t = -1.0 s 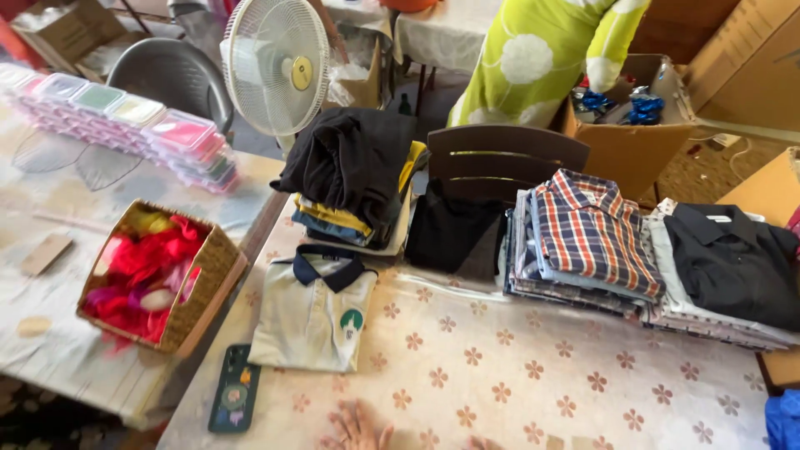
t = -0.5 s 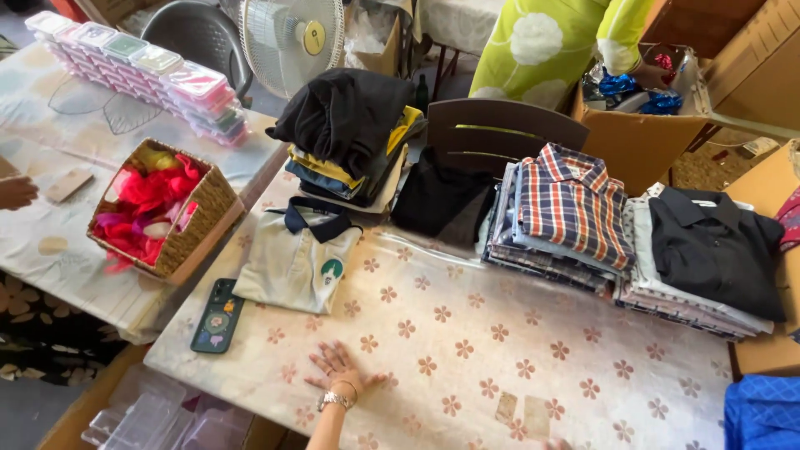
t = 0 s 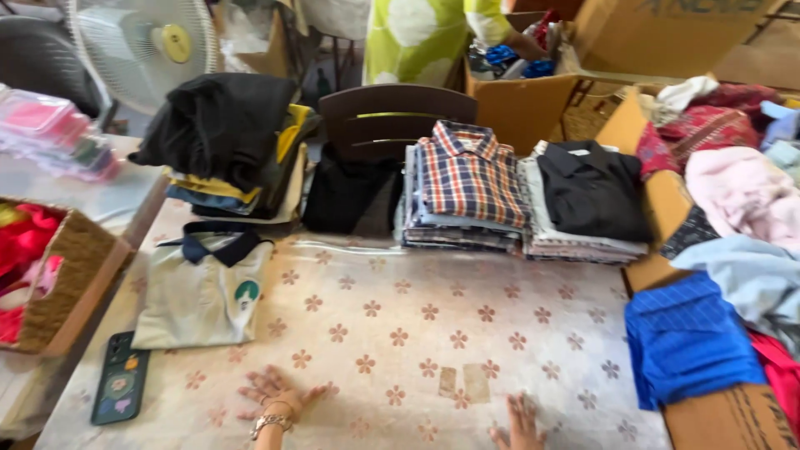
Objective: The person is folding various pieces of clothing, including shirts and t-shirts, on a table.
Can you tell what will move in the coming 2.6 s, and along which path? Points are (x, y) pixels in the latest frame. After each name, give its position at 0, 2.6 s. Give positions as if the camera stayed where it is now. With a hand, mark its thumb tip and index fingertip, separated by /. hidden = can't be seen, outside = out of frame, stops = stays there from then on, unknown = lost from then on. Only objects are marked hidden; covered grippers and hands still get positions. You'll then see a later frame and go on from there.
light blue polo shirt: (748, 275) (716, 312)
right hand: (491, 430)/(509, 393) (661, 353)/(666, 361)

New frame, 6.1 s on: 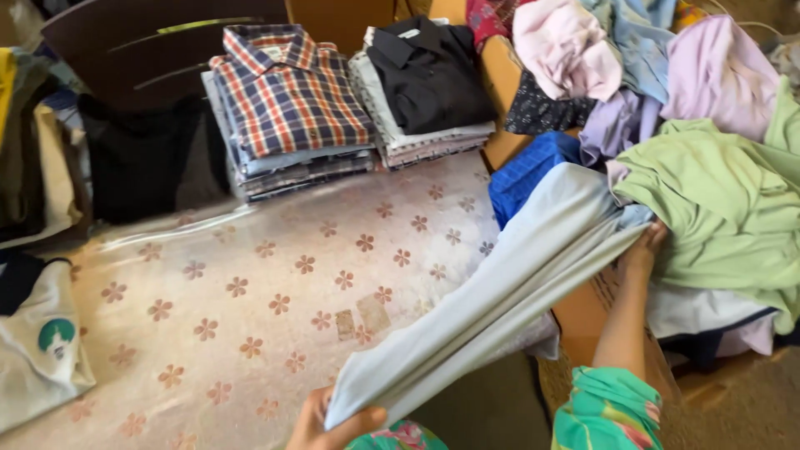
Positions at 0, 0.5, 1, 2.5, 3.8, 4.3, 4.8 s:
light blue polo shirt: (500, 294) (353, 348) (249, 386) (356, 351) (378, 339) (375, 355) (367, 362)
cream polo shirt with navy collar: (35, 344) (35, 344) (35, 344) (35, 344) (35, 344) (32, 325) (57, 329)
right hand: (659, 223)/(663, 212) (652, 223)/(658, 217) (633, 222)/(643, 232) (449, 307)/(449, 279) (400, 330)/(399, 298) (401, 351)/(400, 318) (391, 351)/(395, 320)

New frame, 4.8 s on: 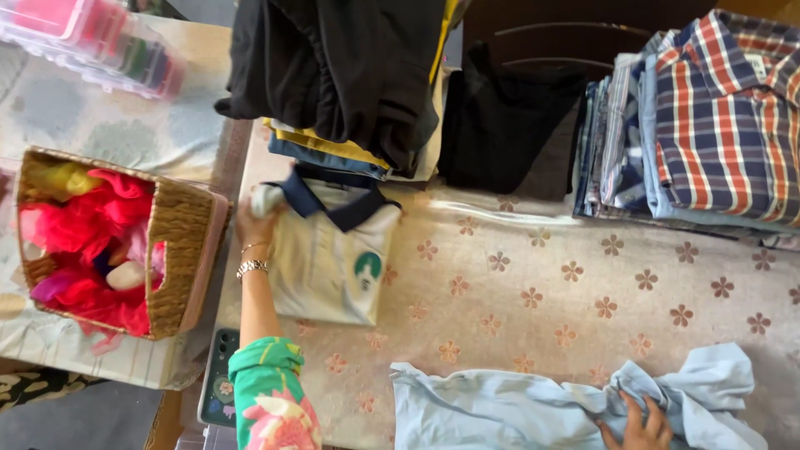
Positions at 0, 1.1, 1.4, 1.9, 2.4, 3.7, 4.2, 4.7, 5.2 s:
light blue polo shirt: (562, 410) (553, 418) (526, 419) (569, 301) (533, 308) (528, 327) (526, 354) (528, 347) (542, 311)
cream polo shirt with navy collar: (330, 250) (303, 245) stops
left hand: (287, 203)/(261, 194) (426, 388)/(411, 360) (399, 377)/(393, 364) (452, 226)/(428, 197) (452, 408)/(408, 383) (388, 431)/(380, 427) (358, 428)/(335, 410) (479, 317)/(465, 282) (486, 244)/(466, 213)
right hand: (598, 419)/(623, 396) (643, 416)/(671, 399) (666, 427)/(678, 415) outside (687, 409)/(714, 402) outside outside (659, 331)/(685, 313) (693, 265)/(714, 253)

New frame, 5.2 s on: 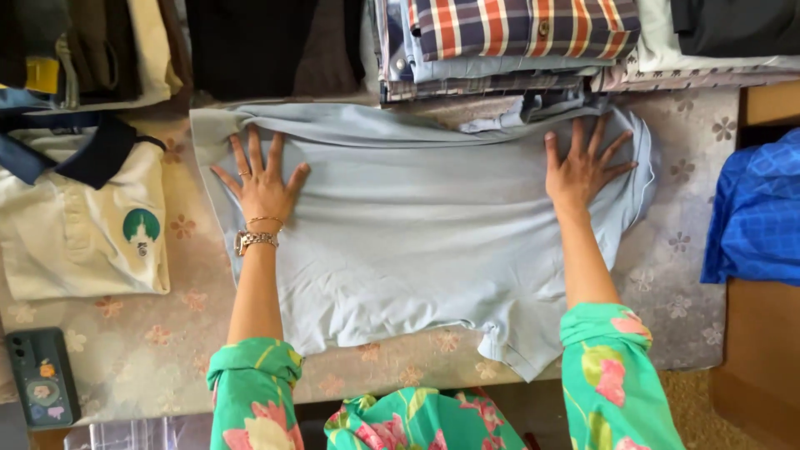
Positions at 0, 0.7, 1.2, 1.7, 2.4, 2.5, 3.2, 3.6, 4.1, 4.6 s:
light blue polo shirt: (419, 225) (415, 218) (421, 236) (415, 245) (412, 208) (412, 206) (427, 250) (431, 261) (430, 250) (426, 260)
left hand: (307, 166)/(278, 133) (266, 322)/(237, 320) (254, 348)/(250, 352) (236, 346)/(215, 335) (243, 302)/(235, 299) (247, 298)/(238, 298) (259, 338)/(227, 341) (322, 320)/(302, 292) (309, 317)/(284, 289) (254, 248)/(249, 226)
right hand: (548, 137)/(576, 118) (567, 344)/(580, 341) (595, 364)/(600, 361) (612, 351)/(628, 323) (590, 266)/(603, 261) (591, 256)/(597, 262) (598, 333)/(621, 332) (514, 310)/(534, 268) (565, 296)/(597, 272) (565, 219)/(584, 197)

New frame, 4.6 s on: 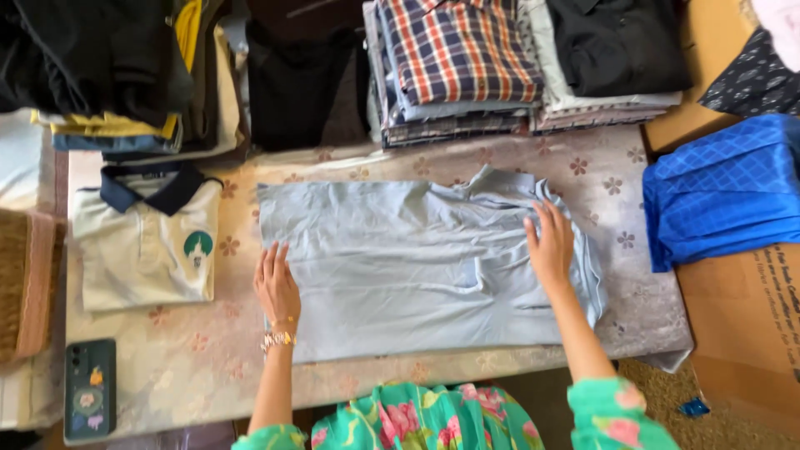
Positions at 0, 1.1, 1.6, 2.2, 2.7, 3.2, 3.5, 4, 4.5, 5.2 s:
light blue polo shirt: (425, 266) (428, 301) (411, 303) (411, 298) (429, 294) (487, 293) (490, 291) (486, 291) (396, 296) (445, 287)
left hand: (288, 263)/(285, 245) (270, 317)/(281, 300) (257, 279)/(247, 268) (311, 289)/(298, 262) (279, 314)/(241, 320) (432, 336)/(424, 307) (382, 321)/(381, 302) (382, 307)/(366, 300) (304, 296)/(300, 280) (421, 316)/(412, 279)
right hand: (525, 221)/(536, 203) (562, 323)/(553, 303) (555, 250)/(563, 251) (494, 286)/(518, 257) (473, 312)/(493, 274) (448, 279)/(414, 291) (427, 298)/(431, 282) (414, 316)/(429, 280) (412, 308)/(401, 280) (491, 280)/(503, 268)

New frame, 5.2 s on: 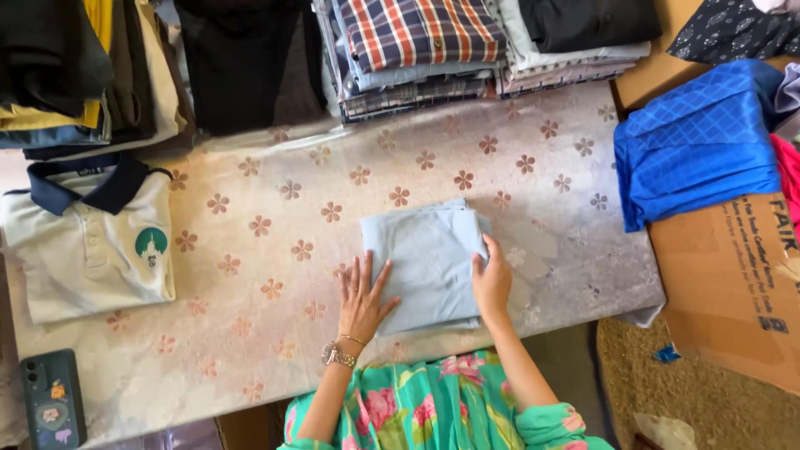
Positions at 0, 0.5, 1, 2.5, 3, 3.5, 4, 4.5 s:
light blue polo shirt: (422, 266) (421, 267) (435, 246) (405, 250) (413, 250) (425, 234) (363, 266) (127, 226)
left hand: (398, 298)/(385, 262) (378, 280)/(354, 270) (455, 302)/(461, 265) (409, 291)/(394, 258) (381, 279)/(355, 269) (387, 264)/(370, 259) (316, 297)/(294, 278) (62, 262)/(47, 259)
right hand: (467, 256)/(479, 242) (424, 266)/(443, 235) (443, 264)/(439, 243) (422, 266)/(444, 232) (455, 238)/(475, 219) (457, 220)/(465, 207) (392, 244)/(399, 223) (181, 223)/(201, 199)

